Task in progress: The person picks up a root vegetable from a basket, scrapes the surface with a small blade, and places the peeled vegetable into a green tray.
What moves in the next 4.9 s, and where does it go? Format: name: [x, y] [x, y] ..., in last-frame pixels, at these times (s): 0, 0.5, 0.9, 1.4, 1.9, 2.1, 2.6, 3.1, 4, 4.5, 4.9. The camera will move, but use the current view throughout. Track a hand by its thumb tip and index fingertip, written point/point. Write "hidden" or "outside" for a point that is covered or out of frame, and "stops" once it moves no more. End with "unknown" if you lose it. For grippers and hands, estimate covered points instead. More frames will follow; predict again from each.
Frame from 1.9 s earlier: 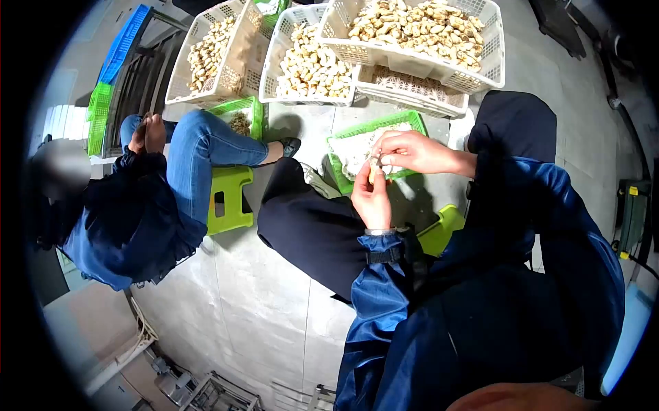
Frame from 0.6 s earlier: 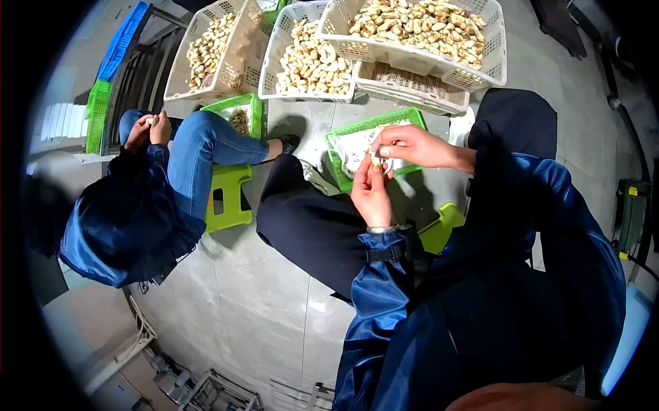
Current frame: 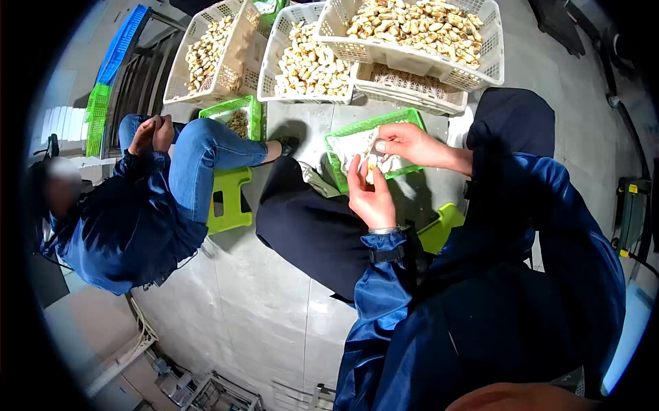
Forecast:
small metal blade: [376, 148] [381, 148] [383, 146] [363, 155] hidden hidden hidden [382, 146] [384, 146] [382, 147] [386, 139]
pale root vegetable: hidden hidden hidden hidden hidden hidden [375, 109] [375, 155] [382, 166] [376, 162] [379, 160]
left hand: [377, 164]/[359, 156] [372, 165]/[370, 155] [369, 165]/[373, 155] [353, 165]/[361, 157] [362, 154]/[360, 149] [382, 152]/[384, 148] [365, 153]/[389, 143] [371, 160]/[366, 147] [376, 162]/[374, 147] [376, 163]/[367, 150] [379, 163]/[369, 151]
right hand: [378, 144]/[379, 149] [381, 144]/[385, 146] [383, 142]/[386, 147] [367, 150]/[374, 157] [398, 21]/[408, 26] [427, 46]/[434, 48] [394, 108]/[388, 107] [394, 141]/[386, 136] [387, 138]/[381, 139] [384, 143]/[389, 145] [386, 134]/[391, 140]

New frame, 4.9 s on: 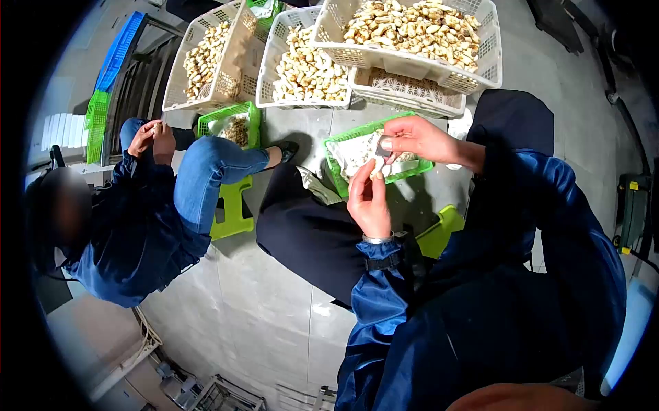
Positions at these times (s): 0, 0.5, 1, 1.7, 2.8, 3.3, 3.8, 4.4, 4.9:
small metal blade: [383, 147] [384, 157] [386, 150] [383, 157] [378, 166] [383, 148] [320, 92] hidden hidden
pale root vegetable: [377, 167] [373, 172] [372, 180] [380, 173] [373, 171] [369, 169] hidden hidden hidden
left hand: [377, 170]/[367, 159] [374, 171]/[364, 163] [384, 174]/[367, 164] [369, 171]/[372, 155] [378, 172]/[370, 165] [372, 173]/[359, 162] [354, 173]/[341, 165] [377, 170]/[378, 164] [371, 169]/[367, 163]
right hand: [384, 143]/[389, 148] [386, 152]/[386, 154] [386, 148]/[388, 153] [384, 156]/[380, 157] [383, 164]/[379, 161] [385, 145]/[385, 139] [326, 81]/[328, 92] [374, 155]/[385, 162] [437, 39]/[447, 43]

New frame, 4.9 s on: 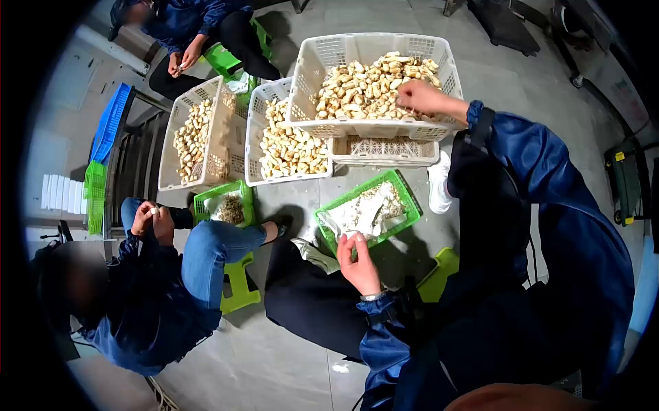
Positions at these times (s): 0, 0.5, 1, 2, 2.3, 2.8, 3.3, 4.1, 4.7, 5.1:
small metal blade: hidden hidden [373, 154] [362, 222] [366, 218] [364, 224] [362, 220] [364, 224] [362, 224] [358, 236]
pale root vegetable: hidden hidden [368, 161] [359, 231] [363, 233] [360, 242] [360, 243] [362, 242] [361, 243] [355, 250]
left hand: [359, 237]/[355, 231] [358, 226]/[350, 224] [361, 228]/[356, 215] [359, 236]/[352, 224] [363, 235]/[354, 224] [364, 237]/[353, 227] [367, 236]/[351, 226] [364, 237]/[357, 228] [364, 238]/[353, 230] [359, 241]/[346, 236]
right hand: [398, 99]/[408, 101] [416, 104]/[419, 104] [372, 148]/[380, 152] [368, 218]/[364, 218] [364, 214]/[365, 216] [364, 220]/[366, 222] [361, 216]/[369, 219] [365, 221]/[368, 222] [364, 221]/[366, 223] [361, 233]/[358, 230]

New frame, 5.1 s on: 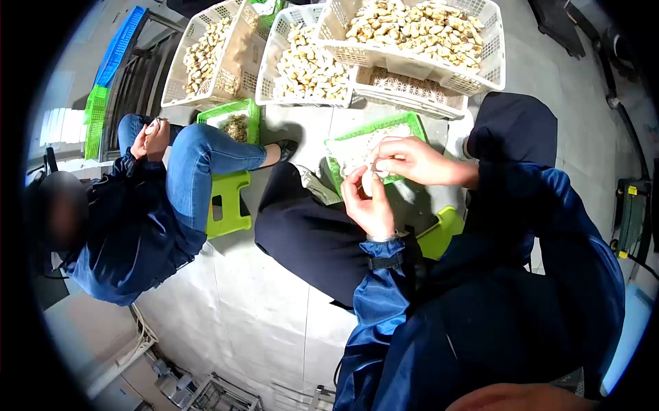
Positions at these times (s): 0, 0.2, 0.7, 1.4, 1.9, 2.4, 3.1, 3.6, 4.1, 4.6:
small metal blade: [376, 165] [379, 156] [381, 153] [386, 154] hidden hidden [399, 113] [385, 161] [385, 154] [384, 154]
pale root vegetable: hidden hidden hidden hidden hidden hidden [390, 128] [374, 172] stops
left hand: [375, 173]/[361, 165] [373, 173]/[361, 168] [376, 172]/[365, 174] [369, 173]/[360, 170] [365, 170]/[356, 162] [380, 160]/[380, 156] [370, 164]/[375, 148] [377, 171]/[366, 157] stops
right hand: [381, 162]/[377, 159] [381, 150]/[382, 155] [384, 147]/[385, 155] [388, 151]/[388, 145] [345, 81]/[352, 92] [455, 33]/[458, 33] [399, 102]/[403, 108] [391, 159]/[386, 158] [388, 151]/[387, 151] [384, 150]/[389, 154]

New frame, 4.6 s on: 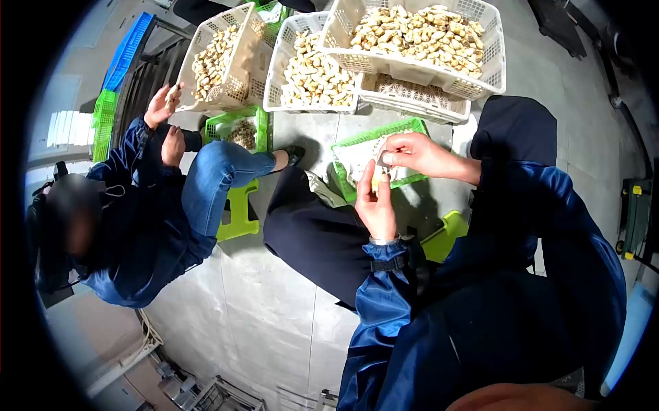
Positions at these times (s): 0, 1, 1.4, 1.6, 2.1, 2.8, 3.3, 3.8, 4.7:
left hand: [381, 175]/[369, 161] [381, 177]/[365, 168] [382, 173]/[386, 161] [380, 175]/[380, 165] [386, 176]/[381, 164] [386, 178]/[375, 170] [387, 178]/[376, 173] [380, 176]/[367, 166] [374, 175]/[369, 169]
right hand: [385, 155]/[390, 159] [385, 159]/[388, 162] [386, 157]/[389, 161] [387, 163]/[388, 165] [389, 161]/[392, 162] [389, 163]/[388, 164] [383, 160]/[387, 161] [389, 148]/[392, 153] [406, 17]/[408, 19]

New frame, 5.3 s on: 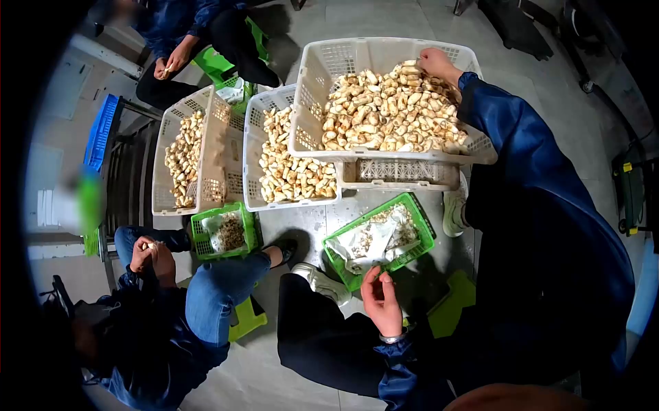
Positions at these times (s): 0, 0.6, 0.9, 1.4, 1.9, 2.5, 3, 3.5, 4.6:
small metal blade: hidden [387, 277] [387, 296] [387, 288] [388, 281] [388, 290] [386, 285] [385, 284] [387, 292]
left hand: [385, 276]/[376, 268] [382, 300]/[379, 280] [377, 300]/[374, 281] [381, 295]/[376, 280] [378, 299]/[381, 282] [385, 296]/[375, 284] [389, 296]/[375, 286] [390, 292]/[391, 278] [388, 295]/[373, 290]
right hand: [418, 61]/[422, 60] [386, 275]/[393, 276] [391, 294]/[384, 288] [387, 286]/[388, 284] [387, 280]/[391, 281] [390, 288]/[393, 284] [388, 285]/[388, 283] [383, 282]/[394, 283] [388, 292]/[390, 290]

